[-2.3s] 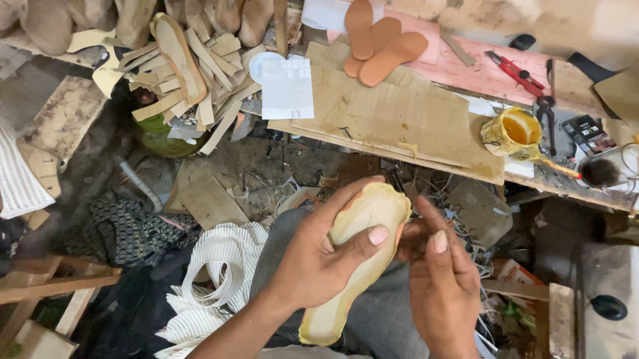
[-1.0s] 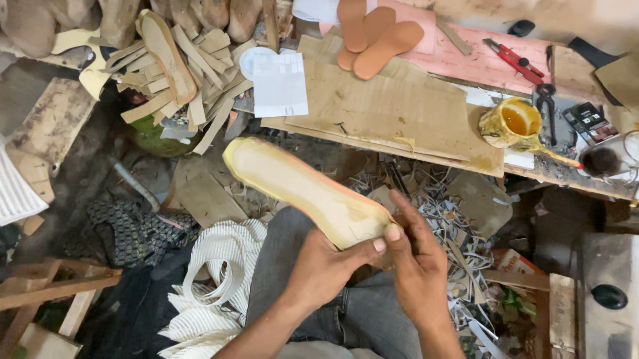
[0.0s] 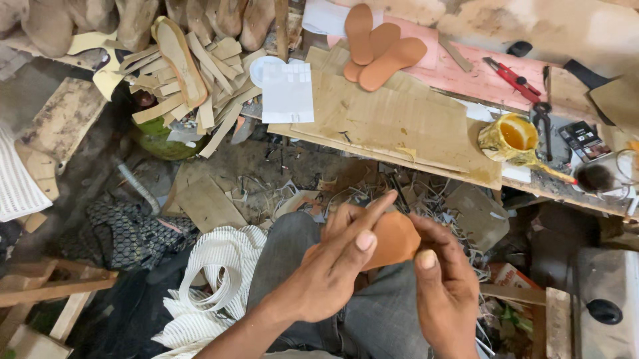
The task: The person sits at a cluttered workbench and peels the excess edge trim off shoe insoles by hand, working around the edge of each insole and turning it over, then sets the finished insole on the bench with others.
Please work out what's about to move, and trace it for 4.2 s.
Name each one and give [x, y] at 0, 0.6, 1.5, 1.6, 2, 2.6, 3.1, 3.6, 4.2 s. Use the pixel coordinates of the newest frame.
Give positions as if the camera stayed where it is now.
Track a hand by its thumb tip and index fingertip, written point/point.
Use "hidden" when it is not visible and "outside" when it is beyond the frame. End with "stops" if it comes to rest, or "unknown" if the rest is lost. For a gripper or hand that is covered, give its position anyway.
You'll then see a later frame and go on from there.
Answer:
orange and beige insole: [379, 241] [362, 240] [350, 241] [356, 246] [359, 261] [348, 276] [351, 282] [347, 290] [358, 285]
left hand: [379, 236]/[386, 198] [390, 260]/[386, 228] [386, 270]/[389, 218] [378, 246]/[378, 210] [366, 214]/[372, 187] [384, 244]/[381, 241] [382, 236]/[383, 229] [376, 241]/[376, 240] [368, 224]/[370, 216]
right hand: [422, 251]/[417, 221] [416, 257]/[425, 227] [412, 246]/[404, 240] [407, 239]/[390, 230] [362, 256]/[383, 213] [392, 277]/[404, 239] [420, 249]/[400, 233] [402, 254]/[385, 257] [398, 244]/[376, 238]

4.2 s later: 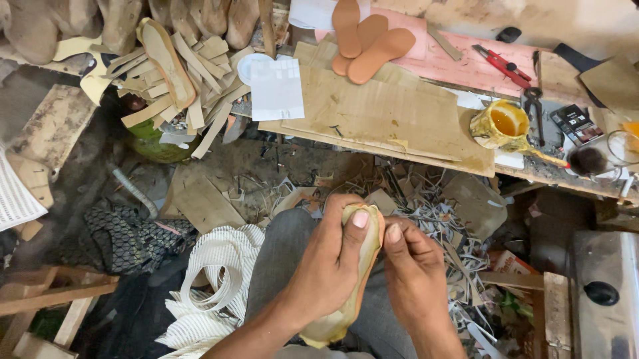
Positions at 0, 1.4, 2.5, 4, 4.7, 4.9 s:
orange and beige insole: [353, 277] [296, 196] [287, 177] [276, 157] [275, 168] [277, 156]
left hand: [360, 216]/[362, 208] [364, 212]/[364, 200] [374, 228]/[379, 215] [367, 236]/[368, 215] [369, 230]/[370, 214] [360, 229]/[359, 213]
right hand: [391, 235]/[370, 230] [398, 242]/[389, 225] [414, 242]/[399, 234] [396, 251]/[392, 243] [390, 245]/[400, 223] [397, 254]/[392, 224]

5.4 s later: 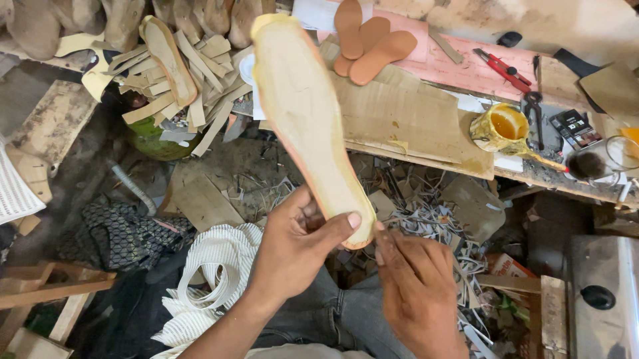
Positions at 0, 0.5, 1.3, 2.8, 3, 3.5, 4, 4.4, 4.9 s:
orange and beige insole: [312, 130] [333, 138] [403, 170] [286, 168] [288, 171] [332, 170] [369, 228] [372, 249] [389, 263]
left hand: [352, 218]/[350, 196] [359, 224]/[361, 203] [379, 252]/[387, 225] [370, 225]/[373, 216] [365, 220]/[366, 209] [362, 212]/[371, 196] [348, 204]/[367, 169] [326, 200]/[360, 197] [359, 226]/[382, 217]
right hand: [385, 260]/[383, 230] [391, 256]/[385, 227] [408, 235]/[391, 238] [401, 246]/[391, 234] [393, 253]/[387, 231] [383, 257]/[386, 234] [375, 263]/[402, 213] [377, 274]/[390, 222] [390, 248]/[414, 200]

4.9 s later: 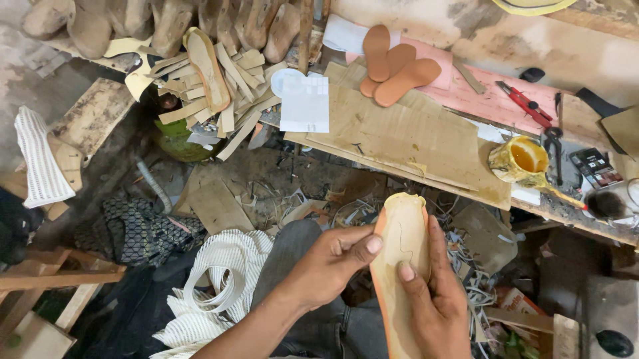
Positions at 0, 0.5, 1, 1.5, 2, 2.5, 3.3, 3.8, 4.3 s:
orange and beige insole: [402, 281] [385, 287] [382, 282] [348, 287] [326, 294] [312, 297] [373, 267] [306, 209] [300, 192]
left hand: [376, 242]/[398, 235] [380, 229]/[383, 204] [382, 220]/[379, 201] [386, 242]/[383, 237] [378, 251]/[381, 249] [382, 273]/[382, 263] [381, 238]/[381, 212] [381, 226]/[385, 218] [384, 234]/[386, 223]
right hand: [404, 267]/[431, 221] [395, 282]/[413, 239] [389, 275]/[413, 235] [398, 273]/[407, 245] [400, 281]/[400, 255] [402, 281]/[387, 281] [403, 242]/[420, 227] [385, 274]/[400, 228] [406, 265]/[415, 230]

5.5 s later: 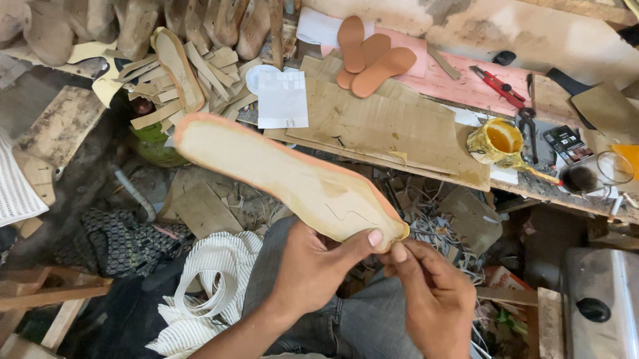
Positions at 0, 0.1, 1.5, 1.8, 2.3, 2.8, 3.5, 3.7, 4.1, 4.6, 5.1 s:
orange and beige insole: [295, 182] [312, 183] [312, 168] [317, 162] [334, 156] [348, 185] [359, 201] [385, 141] [384, 192] [369, 90] [367, 65]
left hand: [377, 237]/[378, 227] [376, 238]/[379, 228] [370, 249]/[371, 233] [368, 248]/[372, 229] [364, 257]/[368, 247] [353, 279]/[371, 248] [284, 144]/[291, 122] [324, 189]/[327, 178] [340, 237]/[348, 224] [295, 234]/[299, 216] [281, 230]/[289, 223]
right hand: [403, 256]/[394, 249] [405, 256]/[391, 251] [409, 253]/[390, 251] [397, 258]/[380, 252] [384, 267]/[383, 253] [376, 280]/[377, 293] [436, 252]/[407, 268] [416, 245]/[391, 228] [397, 226]/[385, 213] [377, 138]/[386, 115] outside

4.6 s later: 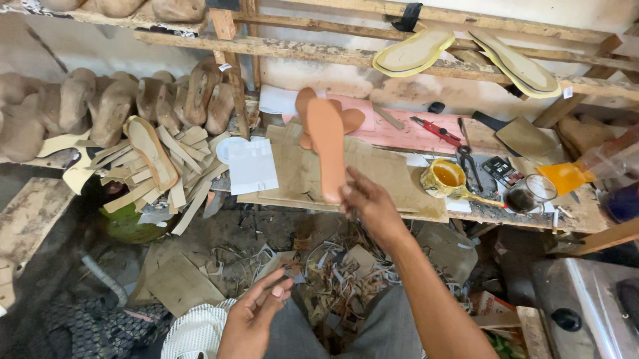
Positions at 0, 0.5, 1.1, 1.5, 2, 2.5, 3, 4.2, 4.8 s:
orange and beige insole: [327, 148] [323, 128] stops
orange and beige insole: [413, 53] [416, 52] [331, 256] [351, 261] [350, 294] [354, 306] [344, 327] [288, 246] [290, 233]
left hand: [278, 291]/[281, 272] [264, 289]/[271, 281] [325, 247]/[333, 238] [318, 257]/[320, 230] [343, 274]/[346, 265] [348, 282]/[351, 270] [338, 271]/[337, 276] [316, 260]/[331, 253] [330, 269]/[334, 260]
right hand: [341, 187]/[346, 166] [415, 61]/[414, 56] [378, 311]/[371, 291] [374, 319]/[357, 290] [365, 283]/[354, 279] [377, 274]/[375, 266] [375, 266]/[374, 262] [383, 274]/[368, 264] [376, 274]/[370, 267]

